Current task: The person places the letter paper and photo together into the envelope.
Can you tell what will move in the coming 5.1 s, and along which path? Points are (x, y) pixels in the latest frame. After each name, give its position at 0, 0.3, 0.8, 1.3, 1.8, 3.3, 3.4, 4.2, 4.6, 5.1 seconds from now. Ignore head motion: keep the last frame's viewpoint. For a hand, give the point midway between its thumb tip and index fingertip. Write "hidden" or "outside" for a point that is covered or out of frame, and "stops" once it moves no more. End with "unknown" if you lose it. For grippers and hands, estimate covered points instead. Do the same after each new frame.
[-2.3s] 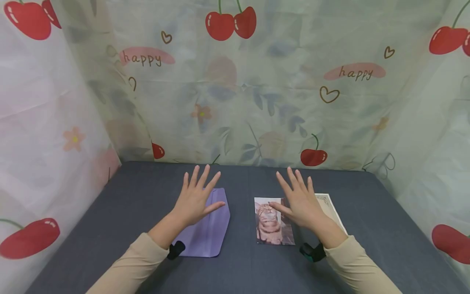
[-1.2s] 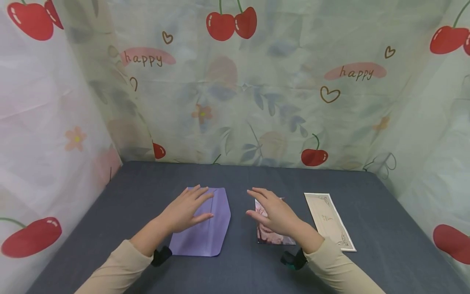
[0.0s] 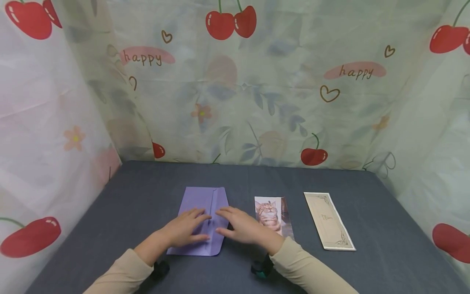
right hand: (217, 218) (216, 222) (217, 226) (218, 228) (219, 228) (227, 220) (229, 219) (257, 213) (272, 210) (285, 210)

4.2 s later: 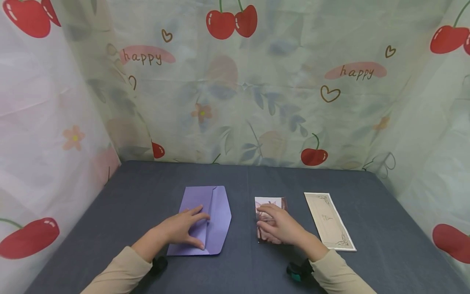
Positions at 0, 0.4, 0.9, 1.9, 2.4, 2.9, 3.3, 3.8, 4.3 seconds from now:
cat photo: (274, 220) (274, 220) (274, 220) (274, 220) (274, 220) (274, 220) (275, 216) (273, 213) (270, 210)
right hand: (257, 213) (272, 210) (285, 210) (286, 218) (286, 218) (287, 215) (287, 212) (286, 207) (283, 203)

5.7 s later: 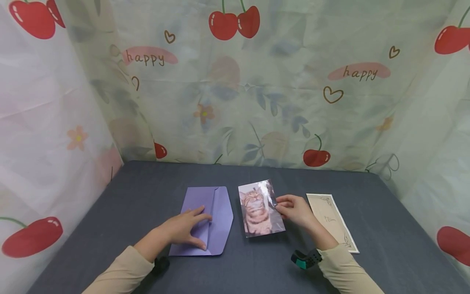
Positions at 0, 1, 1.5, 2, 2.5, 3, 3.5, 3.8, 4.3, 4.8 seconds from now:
cat photo: (261, 209) (249, 210) (243, 212) (237, 214) (234, 216) (232, 216) (228, 216) (225, 216) (221, 216) (219, 217)
right hand: (275, 202) (264, 203) (258, 204) (252, 207) (248, 208) (246, 208) (242, 209) (240, 209) (237, 208) (234, 209)

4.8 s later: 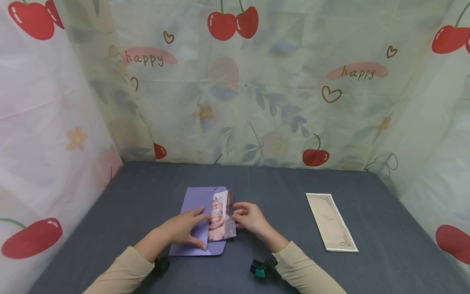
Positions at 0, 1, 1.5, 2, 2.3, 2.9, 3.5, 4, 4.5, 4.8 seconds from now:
right hand: (233, 209) (227, 211) (223, 213) (221, 213) (220, 213) (216, 214) (214, 215) (213, 216) (214, 215) (221, 213)

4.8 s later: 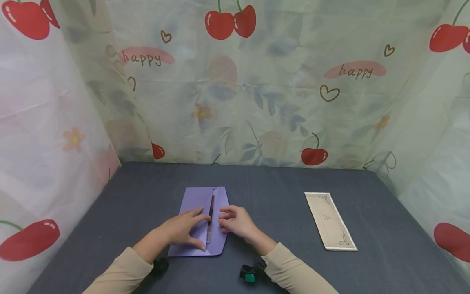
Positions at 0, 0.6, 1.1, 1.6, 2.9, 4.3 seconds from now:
right hand: (220, 213) (241, 210) (270, 203) (306, 198) (335, 214) (336, 210)

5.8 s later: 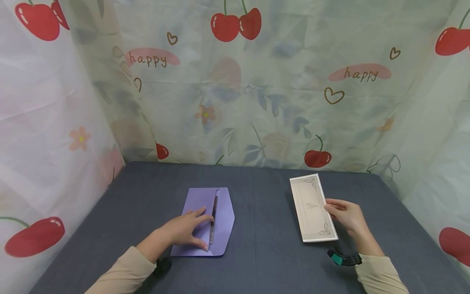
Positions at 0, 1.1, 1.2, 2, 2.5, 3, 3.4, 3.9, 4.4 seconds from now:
folded cream letter paper: (313, 207) (297, 206) (295, 206) (285, 206) (278, 208) (272, 209) (268, 210) (262, 211) (256, 215)
right hand: (322, 199) (306, 197) (305, 197) (294, 198) (288, 199) (282, 200) (279, 201) (273, 201) (266, 204)

